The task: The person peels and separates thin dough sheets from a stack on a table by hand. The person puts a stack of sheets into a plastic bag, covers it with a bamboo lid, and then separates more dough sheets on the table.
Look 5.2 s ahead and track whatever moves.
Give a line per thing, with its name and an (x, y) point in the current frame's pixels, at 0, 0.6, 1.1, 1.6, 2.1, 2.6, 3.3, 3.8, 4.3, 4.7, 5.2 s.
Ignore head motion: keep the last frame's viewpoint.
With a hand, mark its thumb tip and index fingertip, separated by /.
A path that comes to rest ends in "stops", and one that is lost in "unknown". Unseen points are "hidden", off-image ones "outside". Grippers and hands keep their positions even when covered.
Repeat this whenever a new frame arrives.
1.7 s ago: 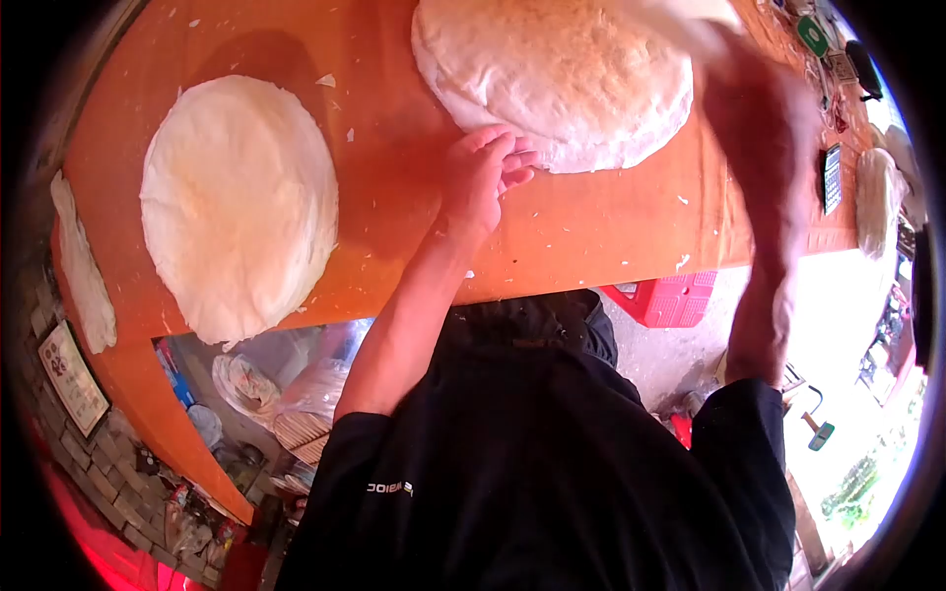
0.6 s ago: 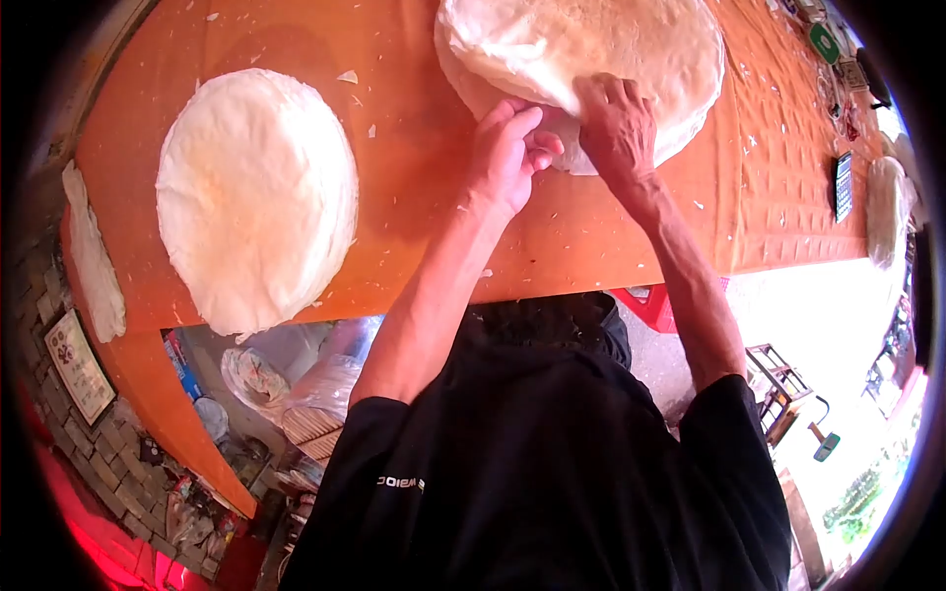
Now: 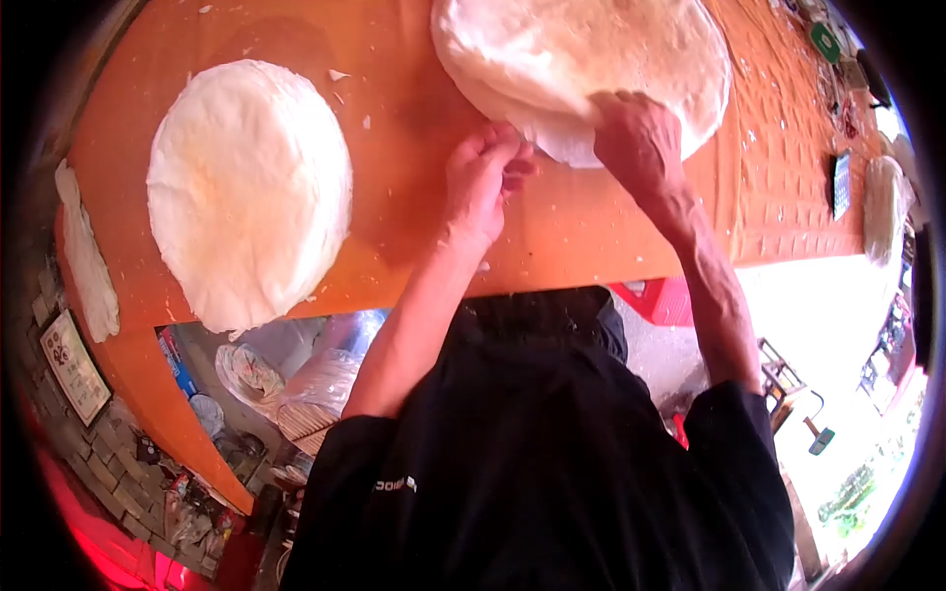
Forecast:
large stack of round dough sheets: (581, 59) (582, 63) (576, 68) (570, 61) (586, 51) (590, 51) (579, 81) (565, 83) (558, 88) (567, 86) (218, 224)
left hand: (512, 143)/(515, 142) (534, 124)/(540, 121) (523, 117)/(525, 110) (547, 106)/(547, 95) (493, 135)/(487, 127) (465, 105)/(471, 111) (483, 152)/(467, 128) (454, 101)/(434, 102) (448, 103)/(445, 99) (386, 103)/(378, 87) (165, 285)/(167, 269)
right hand: (607, 130)/(601, 123) (564, 133)/(573, 112) (712, 30)/(716, 28) outside (599, 106)/(595, 105) (568, 146)/(595, 102) (729, 112)/(682, 102) (684, 103)/(671, 111) (678, 109)/(663, 102) (732, 52)/(726, 38) (259, 171)/(268, 159)

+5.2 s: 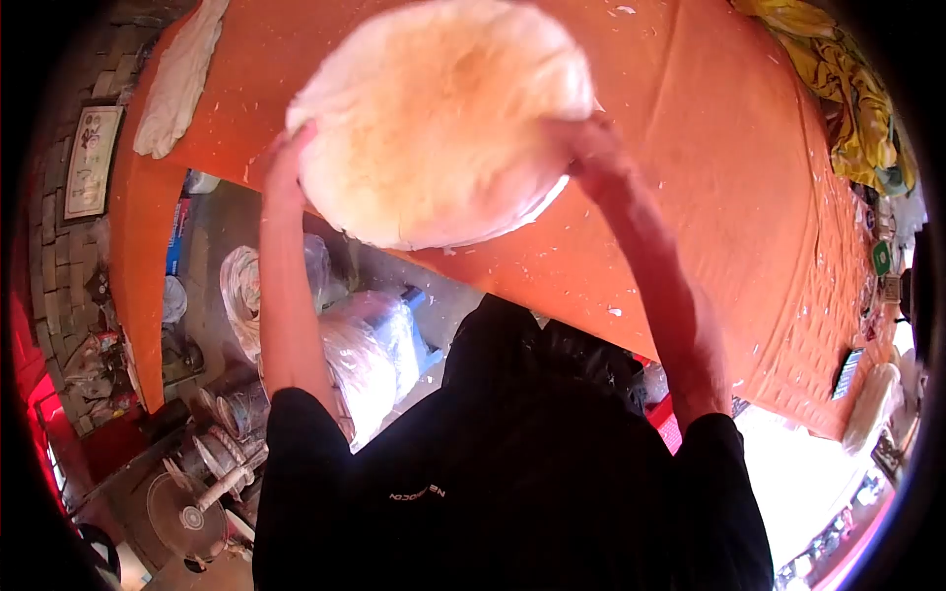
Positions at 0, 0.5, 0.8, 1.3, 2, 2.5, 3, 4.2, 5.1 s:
large stack of round dough sheets: (440, 121) (441, 135) (449, 134) (453, 134) (427, 119) (432, 119) (436, 122) (444, 141) (485, 112)
left hand: (313, 128)/(318, 119) (330, 147)/(346, 140) (336, 154)/(351, 145) (344, 161)/(364, 152) (316, 89)/(353, 82) (320, 94)/(352, 83) (321, 107)/(350, 98) (292, 153)/(334, 121) (347, 419)/(356, 418)
right hand: (549, 118)/(543, 115) (550, 100)/(569, 98) (555, 105)/(574, 108) (557, 104)/(584, 107) (574, 119)/(569, 130) (579, 127)/(569, 137) (558, 120)/(575, 126) (553, 73)/(560, 60) (568, 63)/(578, 58)

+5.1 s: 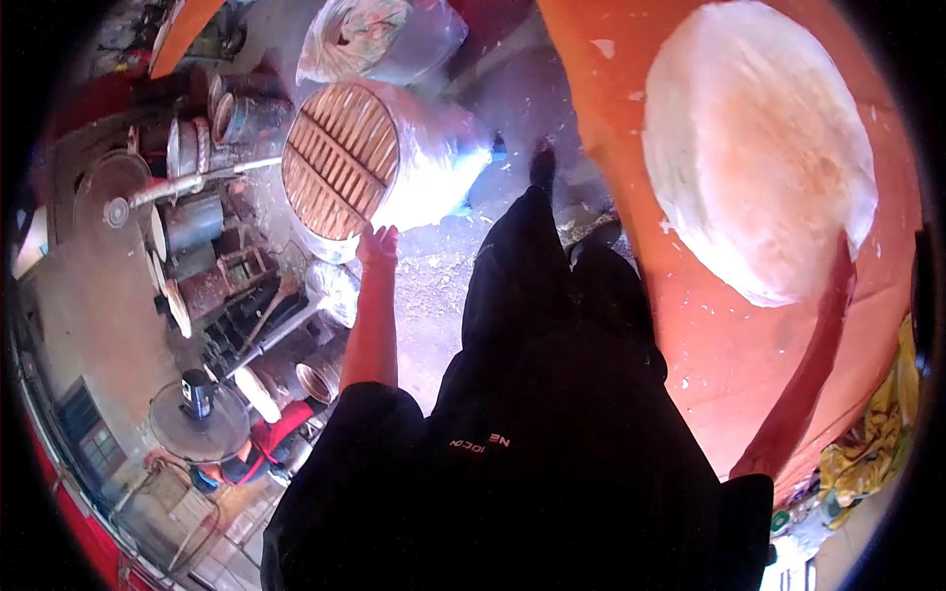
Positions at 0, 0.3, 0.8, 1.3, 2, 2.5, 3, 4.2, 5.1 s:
large stack of round dough sheets: (760, 154) (774, 160) (787, 166) (784, 173) (769, 163) (762, 161) (758, 171) (597, 219) (337, 174)
round slatted bamboo lid: (341, 160) (342, 161) (342, 161) (309, 143) outside outside stops
left hand: (366, 222)/(371, 224) (360, 227)/(367, 231) (357, 229)/(365, 228) (301, 203)/(306, 190) outside (710, 87)/(695, 86) (702, 88)/(691, 88) (448, 201)/(468, 179) (280, 224)/(290, 216)
right hand: (840, 236)/(841, 232) (841, 241)/(836, 233) (841, 243)/(836, 236) (846, 252)/(830, 243) (839, 239)/(829, 235) (848, 222)/(838, 217) (850, 222)/(835, 211) (743, 319)/(748, 291) (359, 126)/(379, 109)

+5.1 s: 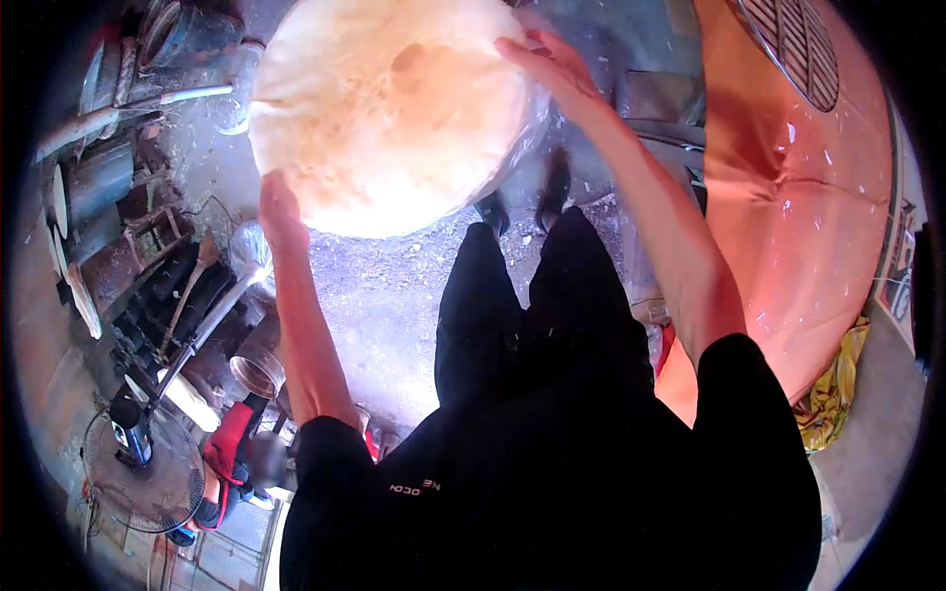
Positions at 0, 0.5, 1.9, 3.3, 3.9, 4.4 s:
clear plastic bag: (517, 140) (517, 140) (467, 200) (387, 88) (368, 85) (354, 62)
left hand: (272, 176)/(281, 164) (292, 191)/(309, 162) (460, 205)/(447, 210) (298, 175)/(302, 172) (263, 122)/(268, 130) (249, 164)/(244, 168)
right hand: (506, 52)/(518, 38) (546, 23)/(528, 26) (509, 204)/(511, 178) outside outside outside

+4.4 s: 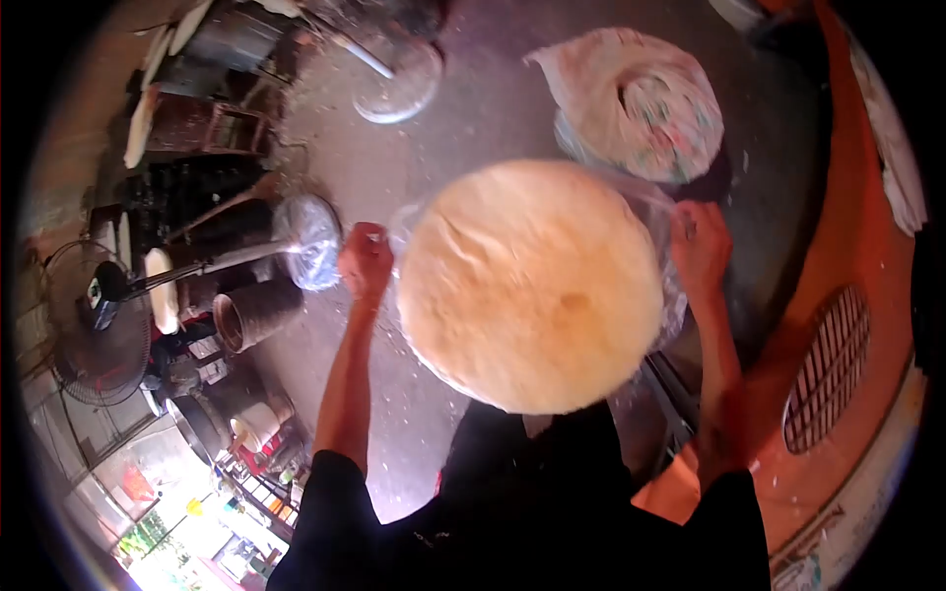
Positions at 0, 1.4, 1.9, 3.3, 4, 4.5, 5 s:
round slatted bamboo lid: (828, 369) (828, 369) (828, 369) (828, 369) (824, 348) (529, 313) (529, 291)
clear plastic bag: (540, 281) (544, 316) (536, 314) (672, 342) stops
left hand: (384, 234)/(378, 233) (455, 400)/(453, 388) (421, 375)/(420, 373) (393, 313)/(384, 298) (423, 313)/(424, 298) (420, 327)/(413, 295) (424, 325)/(425, 312)
right hand: (677, 219)/(680, 208) (640, 406)/(640, 402) (625, 407)/(629, 404) (734, 372)/(751, 361) (793, 410)/(792, 393) (596, 439)/(591, 435) (575, 395)/(572, 398)

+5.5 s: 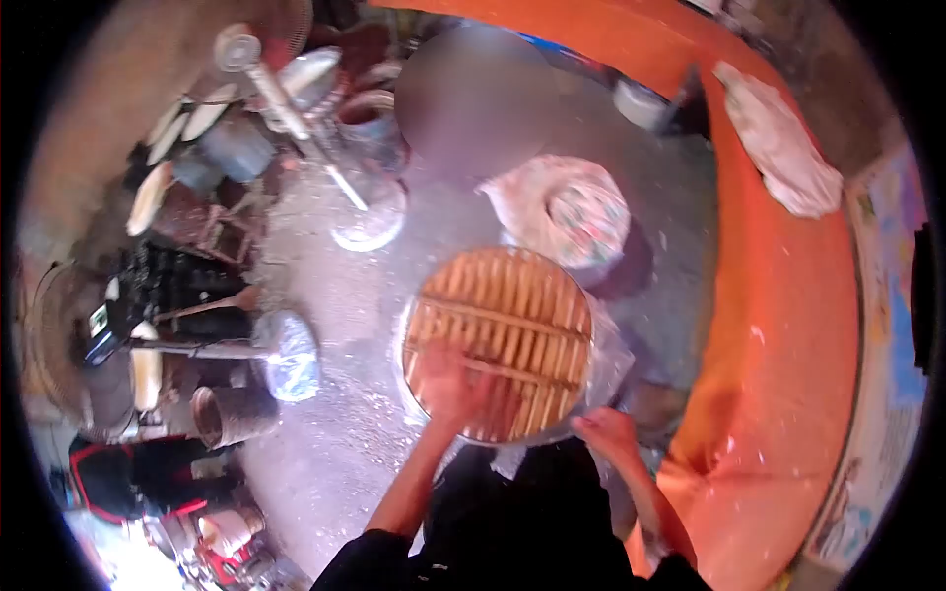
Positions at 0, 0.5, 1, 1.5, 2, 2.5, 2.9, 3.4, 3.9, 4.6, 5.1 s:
white cloth: (778, 145) (778, 145) (778, 145) (778, 145) (778, 145) (778, 145) (770, 121) (787, 81) (784, 82) (808, 90) (806, 80)
left hand: (490, 371)/(460, 340) (526, 377)/(512, 328) (528, 379)/(509, 328) (515, 343)/(494, 335) (720, 153)/(718, 151) (733, 116)/(729, 117) (725, 66)/(721, 73) (752, 65)/(753, 70) (753, 79)/(753, 86) (798, 55)/(800, 56) (760, 95)/(759, 100)
right hand: (576, 422)/(589, 426) (763, 340)/(778, 334) (759, 346)/(774, 336) (764, 328)/(777, 315) (768, 325)/(783, 320) (789, 263)/(794, 268) (787, 197)/(788, 204) (824, 115)/(825, 116) (771, 88)/(771, 92) (788, 119)/(785, 123) (793, 130)/(788, 129)

